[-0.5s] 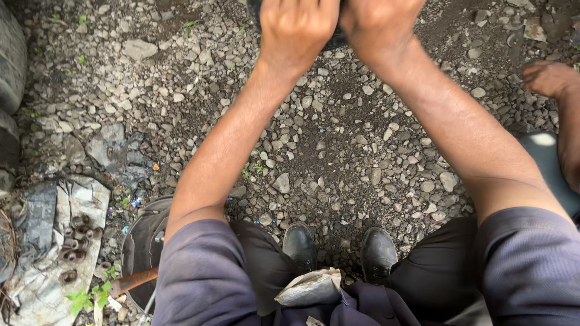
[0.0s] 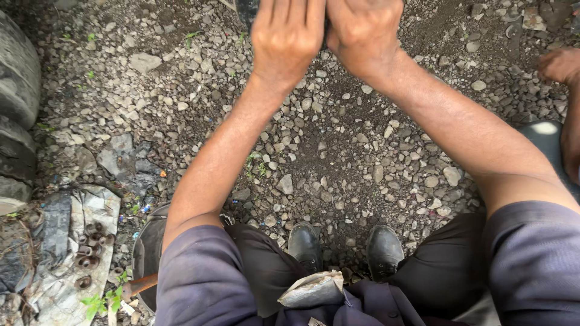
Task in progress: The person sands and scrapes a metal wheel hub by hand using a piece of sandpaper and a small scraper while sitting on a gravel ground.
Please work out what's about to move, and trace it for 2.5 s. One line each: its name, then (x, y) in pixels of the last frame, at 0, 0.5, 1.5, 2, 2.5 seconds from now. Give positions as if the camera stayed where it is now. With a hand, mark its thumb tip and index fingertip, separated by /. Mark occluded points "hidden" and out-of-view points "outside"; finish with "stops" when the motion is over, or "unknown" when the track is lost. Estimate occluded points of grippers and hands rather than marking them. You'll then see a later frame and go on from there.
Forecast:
gray piece of sandpaper: hidden hidden (289, 10) (302, 18) (304, 9)
left hand: (312, 0)/outside (304, 12)/outside (313, 24)/(315, 8) (315, 37)/(315, 25) (317, 23)/(319, 9)
right hand: (339, 5)/(330, 3) (354, 4)/outside (340, 13)/(325, 9) (333, 28)/(322, 25) (352, 6)/(334, 11)

